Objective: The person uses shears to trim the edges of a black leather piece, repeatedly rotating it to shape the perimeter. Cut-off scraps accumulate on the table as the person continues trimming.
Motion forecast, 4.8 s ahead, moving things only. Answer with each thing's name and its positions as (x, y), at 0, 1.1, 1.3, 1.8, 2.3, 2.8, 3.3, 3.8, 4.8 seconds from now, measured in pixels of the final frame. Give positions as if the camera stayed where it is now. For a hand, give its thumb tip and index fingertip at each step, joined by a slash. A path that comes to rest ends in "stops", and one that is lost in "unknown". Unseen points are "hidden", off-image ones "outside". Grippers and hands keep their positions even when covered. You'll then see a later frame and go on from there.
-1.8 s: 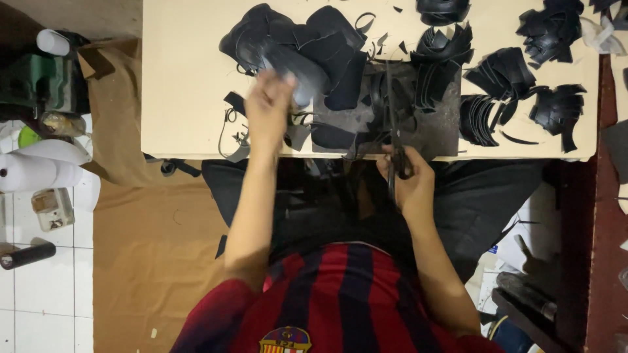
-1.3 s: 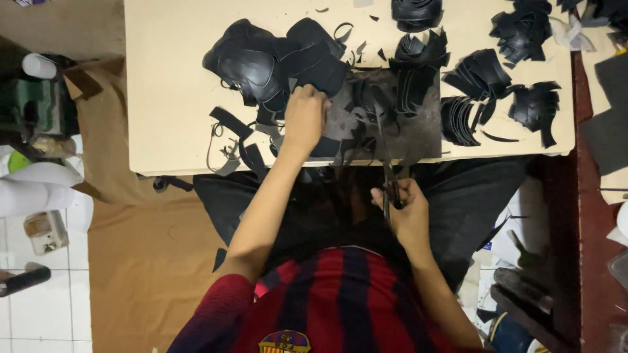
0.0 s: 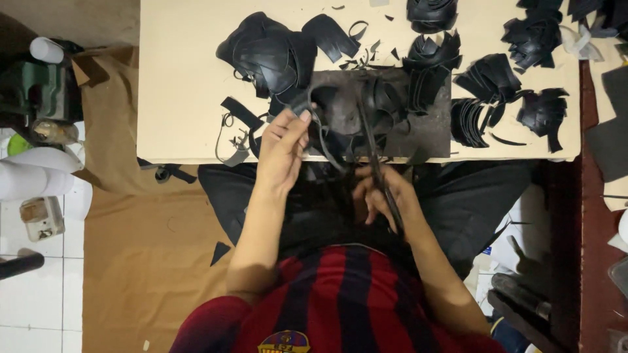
large black shears: (375, 167) (376, 194) (375, 197) (375, 197) (375, 180) (388, 168) (391, 174) (422, 137) (380, 207)
stitched black leather piece: (302, 106) (323, 159) (323, 162) (320, 158) (328, 138) (328, 114) (333, 83) (357, 64) (336, 110)
stitched black leather piece: hidden (324, 160) (324, 162) (322, 158) (329, 138) (329, 116) hidden hidden (294, 108)
curved black leather piece: hidden (324, 160) (324, 162) (322, 158) (329, 138) (329, 116) hidden hidden hidden
left hand: (305, 119)/(305, 117) (324, 139)/(326, 126) (334, 145)/(334, 128) (336, 151)/(347, 129) (344, 132)/(343, 128) (332, 91)/(328, 88) (320, 57)/(311, 65) (329, 87)/(308, 71) (349, 150)/(339, 120)
right hand: (369, 192)/(359, 173) (385, 224)/(373, 223) (382, 227)/(370, 222) (395, 229)/(373, 224) (381, 207)/(375, 211) (397, 189)/(380, 201) (398, 195)/(382, 202) (396, 152)/(386, 152) (387, 252)/(358, 217)

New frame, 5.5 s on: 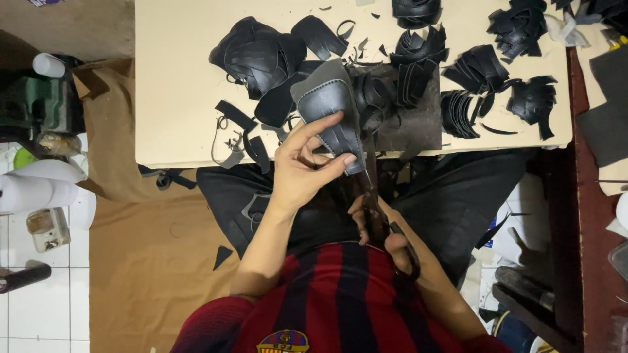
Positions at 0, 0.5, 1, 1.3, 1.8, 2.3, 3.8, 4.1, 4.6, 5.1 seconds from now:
large black shears: (371, 201) (371, 200) (367, 195) (370, 196) (374, 196) (375, 196) (372, 206) (372, 208) (372, 209) (378, 216)
stitched black leather piece: (332, 116) (330, 117) (333, 126) (337, 133) (345, 147) (345, 153) (333, 166) (330, 168) (334, 178) (327, 179)
left hand: (345, 159)/(331, 122) (348, 158)/(331, 119) (352, 158)/(330, 110) (359, 164)/(335, 116) (355, 161)/(337, 121) (349, 159)/(342, 118) (352, 163)/(341, 161) (353, 167)/(340, 162) (354, 181)/(340, 172) (343, 198)/(346, 175)
right hand: (401, 230)/(348, 206) (403, 242)/(350, 218) (397, 226)/(349, 198) (413, 237)/(357, 203) (368, 222)/(343, 207) (400, 232)/(356, 211) (419, 255)/(353, 210) (422, 253)/(357, 221) (419, 239)/(365, 233) (429, 243)/(391, 256)

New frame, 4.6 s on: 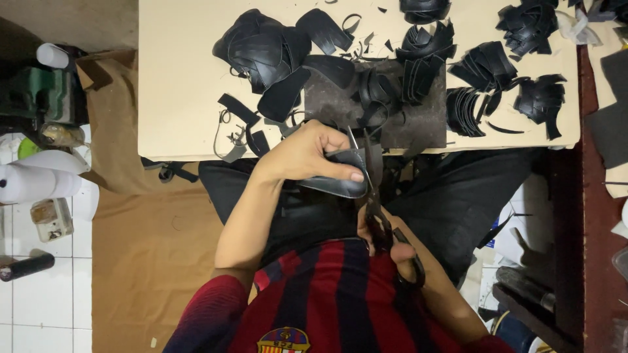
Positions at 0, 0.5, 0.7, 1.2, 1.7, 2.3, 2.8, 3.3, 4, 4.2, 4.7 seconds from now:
large black shears: (374, 206) (379, 213) (382, 206) (374, 189) (372, 197) (372, 198) (371, 200) (373, 194) (375, 184) (372, 175) (415, 130)
stitched black leather piece: (336, 174) (330, 175) (331, 155) (338, 123) (335, 126) (344, 131) (339, 137) (349, 147) (355, 156) (354, 147) (335, 153)
left hand: (356, 177)/(342, 168) (345, 194)/(348, 171) (319, 126)/(349, 89) (363, 143)/(349, 116) (358, 149)/(346, 113) (365, 156)/(349, 103) (346, 136)/(334, 87) (357, 148)/(349, 104) (361, 155)/(352, 113) (360, 146)/(353, 108) (335, 132)/(336, 125)
right hand: (420, 237)/(366, 230) (430, 241)/(391, 254) (432, 243)/(373, 241) (395, 241)/(360, 202) (408, 246)/(354, 207) (420, 242)/(356, 209) (423, 254)/(353, 213) (424, 238)/(357, 198) (390, 215)/(355, 203) (377, 198)/(353, 194) (364, 163)/(387, 150)

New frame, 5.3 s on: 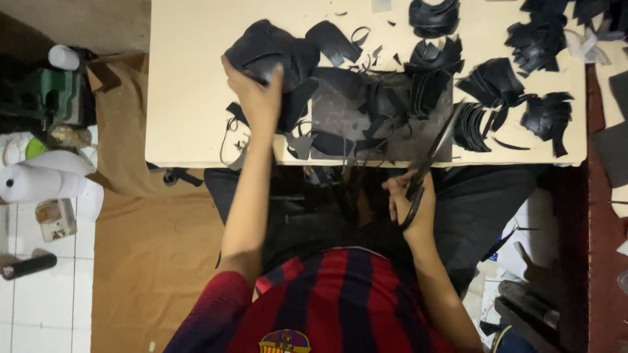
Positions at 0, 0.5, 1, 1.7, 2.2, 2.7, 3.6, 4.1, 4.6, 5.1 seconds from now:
large black shears: (424, 167) (405, 178) (385, 205) (384, 213) (386, 214) (371, 172) (413, 134) (404, 169) (374, 212) (373, 215)
stitched black leather piece: (296, 103) (317, 48) (343, 163) (335, 184) (338, 179) (340, 140) (343, 145) (323, 128) (335, 133) (335, 139)
curved black leather piece: (339, 81) (322, 38) (342, 161) (334, 183) (338, 179) (339, 139) (325, 72) stops
left hand: (279, 67)/(221, 59) (308, 61)/(305, 79) (350, 146)/(372, 125) (354, 168)/(355, 142) (360, 162)/(366, 151) (344, 117)/(348, 106) (359, 175)/(353, 169) (342, 163)/(335, 132) (359, 182)/(350, 135) (362, 182)/(350, 130)
right hand: (392, 180)/(403, 182) (392, 214)/(403, 198) (376, 237)/(374, 208) (389, 248)/(377, 235) (399, 263)/(379, 231) (392, 191)/(365, 202) (366, 166)/(383, 159) (397, 203)/(379, 181) (388, 261)/(355, 223) (399, 266)/(356, 231)

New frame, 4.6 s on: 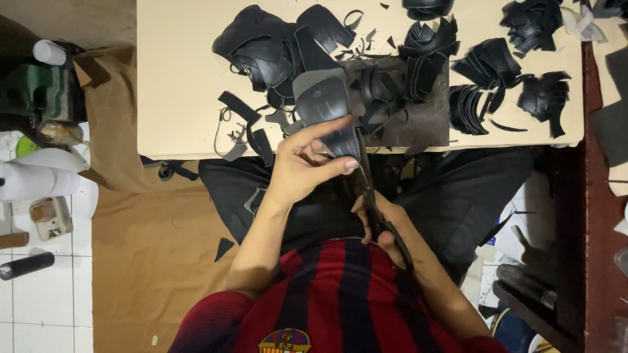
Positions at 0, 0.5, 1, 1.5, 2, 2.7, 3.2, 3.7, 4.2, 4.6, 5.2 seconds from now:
large black shears: (370, 196) (370, 198) (374, 201) (376, 194) (375, 202) (384, 204) (386, 202) (378, 204) stops
stitched black leather piece: (328, 113) (327, 118) (331, 120) (342, 131) (346, 136) (355, 151) (359, 165) (340, 140) (344, 152) (343, 164) (345, 174)
left hand: (354, 165)/(344, 116) (357, 164)/(343, 111) (360, 166)/(339, 102) (356, 162)/(339, 116) (355, 161)/(338, 111) (350, 158)/(341, 120) (355, 167)/(352, 124) (337, 126)/(340, 119) (357, 146)/(350, 147) (364, 160)/(355, 158) (368, 171)/(355, 170)
right hand: (385, 243)/(352, 209) (397, 248)/(353, 216) (392, 249)/(363, 236) (391, 225)/(349, 205) (383, 247)/(358, 229) (398, 250)/(354, 224) (398, 243)/(353, 223) (412, 248)/(368, 242) (394, 257)/(353, 219) (395, 256)/(356, 204) (398, 240)/(359, 214)

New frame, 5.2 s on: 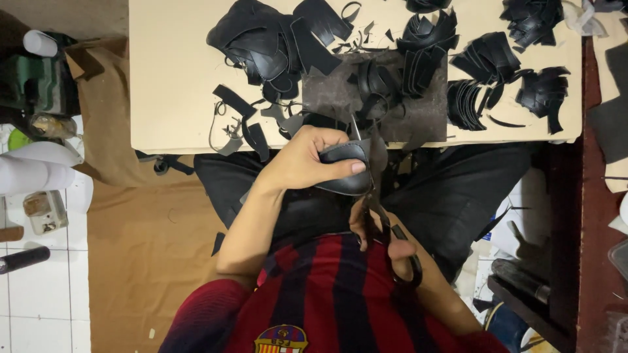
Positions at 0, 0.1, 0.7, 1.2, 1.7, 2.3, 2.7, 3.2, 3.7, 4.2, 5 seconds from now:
large black shears: (374, 202) (373, 203) (382, 198) (378, 186) (371, 200) (371, 196) (371, 200) (370, 195) (373, 189) (371, 185) (402, 106)
stitched black leather piece: (341, 170) (339, 170) (335, 139) (345, 130) (331, 113) (343, 132) (339, 135) (344, 141) (352, 152) (352, 151) (335, 125)
left hand: (364, 166)/(351, 165) (364, 170)/(349, 169) (305, 77)/(336, 68) (374, 146)/(360, 115) (356, 130)/(346, 86) (370, 155)/(362, 98) (347, 135)/(346, 88) (359, 149)/(351, 93) (357, 143)/(355, 98) (355, 140)/(347, 94) (344, 135)/(345, 120)
right hand: (394, 235)/(356, 209) (401, 242)/(359, 217) (433, 235)/(376, 224) (396, 230)/(352, 193) (420, 232)/(349, 231) (418, 247)/(356, 213) (417, 233)/(359, 207) (412, 234)/(353, 218) (398, 237)/(351, 193) (380, 216)/(356, 212) (354, 141)/(377, 137)

